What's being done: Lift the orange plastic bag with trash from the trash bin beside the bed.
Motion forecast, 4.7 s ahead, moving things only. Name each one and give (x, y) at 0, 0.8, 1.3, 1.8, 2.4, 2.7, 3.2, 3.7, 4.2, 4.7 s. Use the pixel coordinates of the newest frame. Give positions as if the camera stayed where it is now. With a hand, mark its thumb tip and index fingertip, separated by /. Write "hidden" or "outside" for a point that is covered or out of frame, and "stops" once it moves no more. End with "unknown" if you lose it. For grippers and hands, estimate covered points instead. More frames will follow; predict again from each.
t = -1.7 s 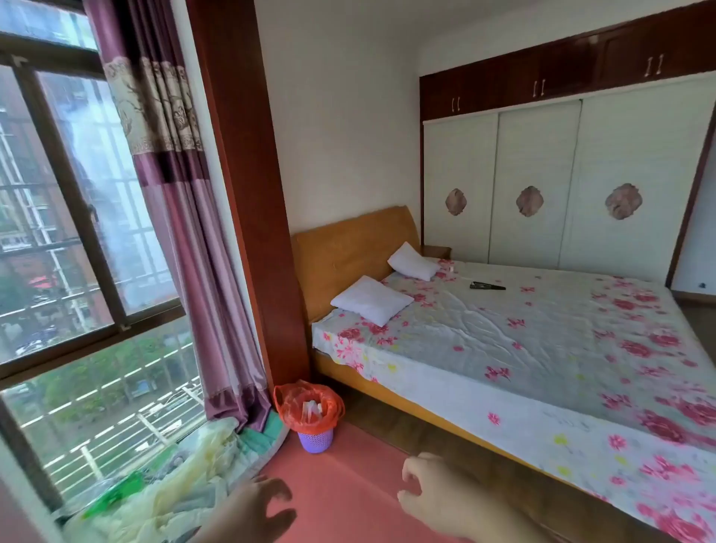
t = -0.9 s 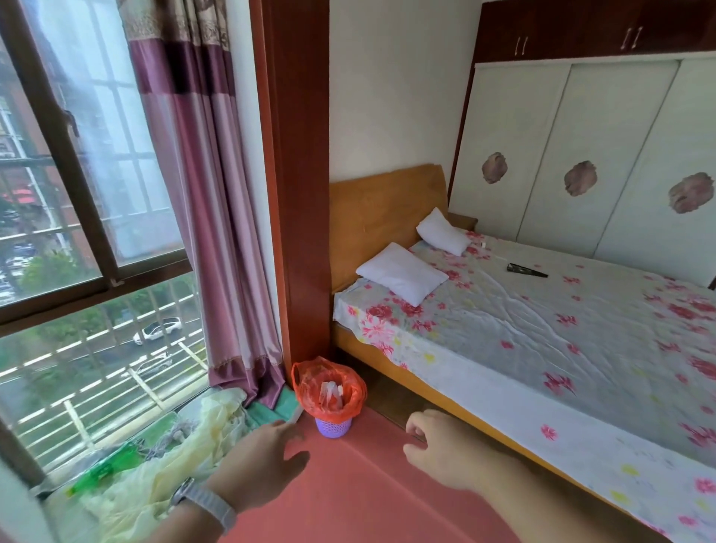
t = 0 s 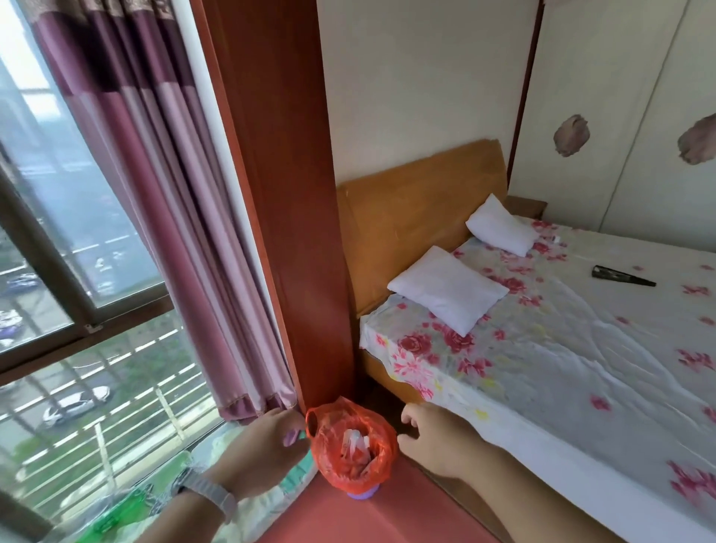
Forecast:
orange plastic trash bag: (352, 446) (352, 446) (352, 446) (352, 446) (353, 440) (355, 439) (354, 428) (354, 441) (355, 435) (353, 409)
left hand: (308, 438)/(306, 437) (280, 346)/(280, 355) (304, 372)/(301, 374) (316, 421)/(317, 420) (318, 433)/(315, 438) (332, 421)/(330, 431) (338, 414)/(337, 423) (337, 426)/(334, 436) (328, 420)/(332, 431) (333, 392)/(331, 400)
right hand: (396, 436)/(401, 421) (348, 351)/(355, 354) (362, 376)/(366, 379) (377, 428)/(379, 429) (380, 435)/(385, 442) (389, 441)/(389, 448) (363, 436)/(364, 434) (386, 459)/(393, 456) (381, 446)/(383, 443) (373, 400)/(372, 395)

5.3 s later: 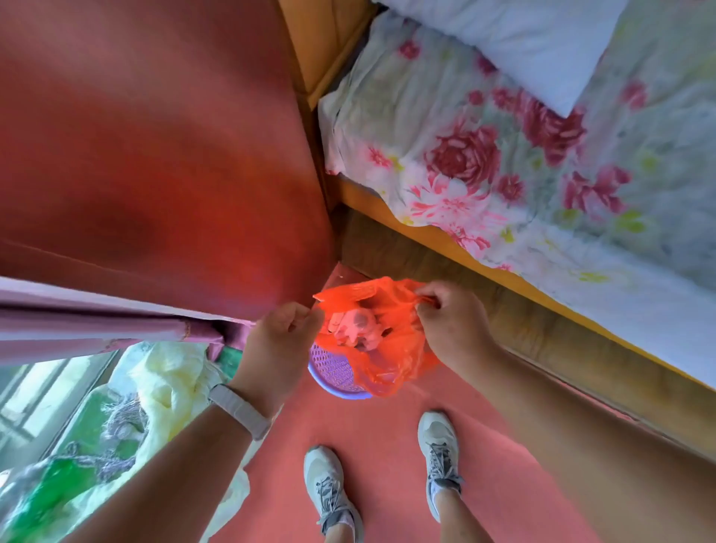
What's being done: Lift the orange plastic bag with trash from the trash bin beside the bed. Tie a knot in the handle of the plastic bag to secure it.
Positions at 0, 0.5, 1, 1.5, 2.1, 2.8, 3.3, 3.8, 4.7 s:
orange plastic trash bag: (373, 333) (376, 351) hidden hidden hidden hidden hidden hidden hidden
left hand: (315, 306)/(314, 330) (223, 256)/(226, 312) unknown
right hand: (421, 303)/(405, 295) (470, 265)/(458, 256) unknown

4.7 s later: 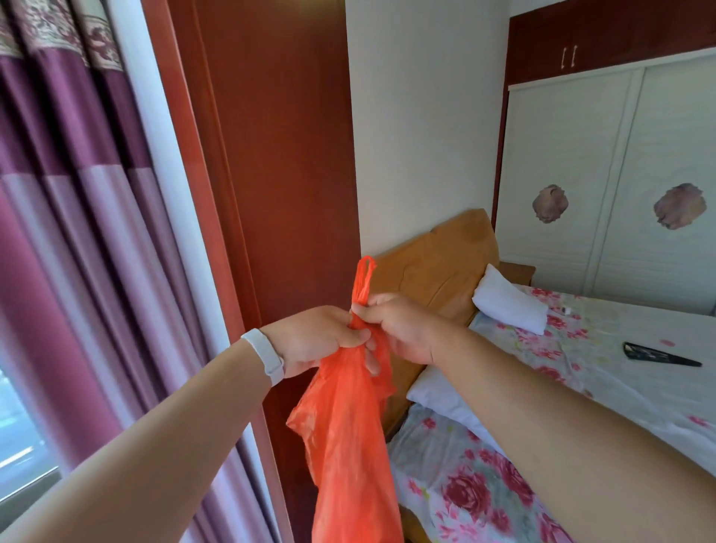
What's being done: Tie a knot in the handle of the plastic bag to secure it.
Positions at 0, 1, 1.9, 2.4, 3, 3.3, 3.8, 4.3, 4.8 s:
orange plastic trash bag: (349, 442) (371, 475) (351, 473) (341, 501) (375, 497) (402, 510) (436, 523) (487, 536) outside
left hand: (371, 334)/(373, 350) (340, 351)/(340, 363) (339, 366)/(355, 374) (306, 352)/(311, 368) (301, 358)/(291, 371) (298, 404)/(289, 415) (297, 413)/(288, 422) (449, 375)/(452, 373) (516, 368)/(509, 385)
right hand: (351, 309)/(353, 326) (348, 352)/(346, 366) (396, 318)/(397, 320) (387, 330)/(390, 337) (441, 351)/(448, 352) (486, 382)/(496, 385) (575, 402)/(590, 409) (480, 378)/(485, 388) (503, 365)/(504, 368)

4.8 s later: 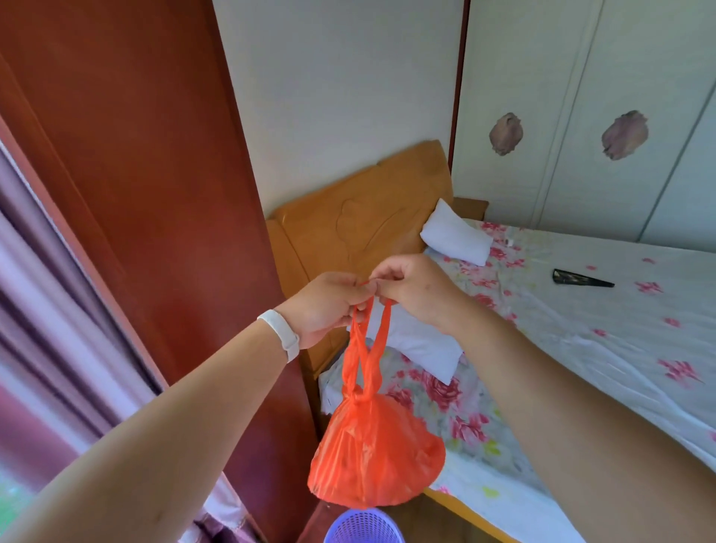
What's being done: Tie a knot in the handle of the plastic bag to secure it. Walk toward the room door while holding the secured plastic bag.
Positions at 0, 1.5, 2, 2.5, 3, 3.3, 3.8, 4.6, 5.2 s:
orange plastic trash bag: (375, 446) outside hidden hidden hidden hidden hidden hidden hidden
right hand: (371, 286)/(369, 288) outside unknown

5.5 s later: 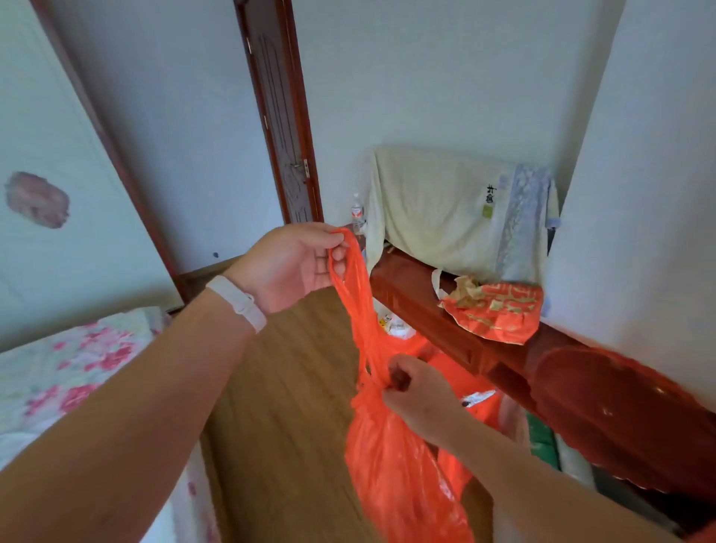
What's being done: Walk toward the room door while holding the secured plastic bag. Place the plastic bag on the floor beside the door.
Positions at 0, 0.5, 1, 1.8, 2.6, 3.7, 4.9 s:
orange plastic trash bag: (401, 472) (336, 340) (240, 278) (215, 227) (208, 199) (251, 174) (287, 190)
left hand: (348, 242)/(347, 249) (297, 218)/(302, 219) (211, 189)/(209, 190) (191, 165)/(189, 171) (195, 154)/(195, 157) (252, 140)/(251, 144) (296, 173)/(293, 173)
right hand: (389, 396)/(378, 385) (336, 320)/(329, 313) (262, 263)/(254, 259) (226, 225)/(221, 223) (223, 199)/(220, 196) (260, 180)/(257, 176) (296, 203)/(294, 198)

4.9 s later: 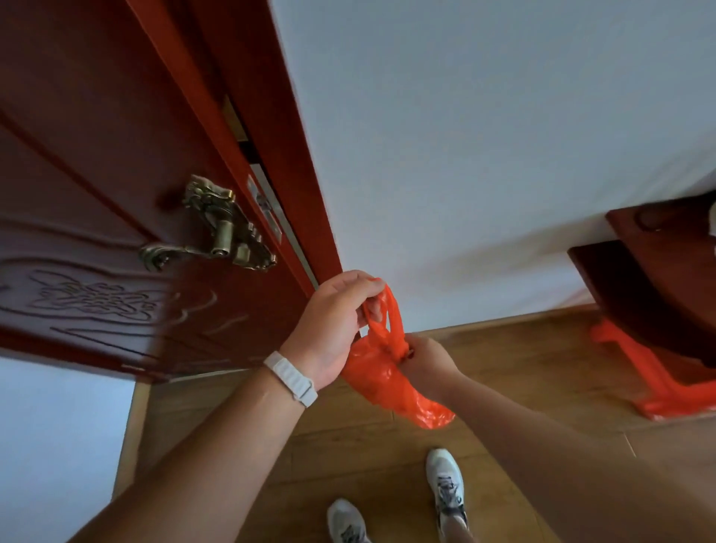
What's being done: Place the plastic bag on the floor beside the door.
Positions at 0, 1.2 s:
orange plastic trash bag: (386, 375) (399, 358)
left hand: (383, 286)/(382, 300) (392, 336)/(394, 339)
right hand: (403, 360)/(382, 358) (417, 371)/(418, 358)

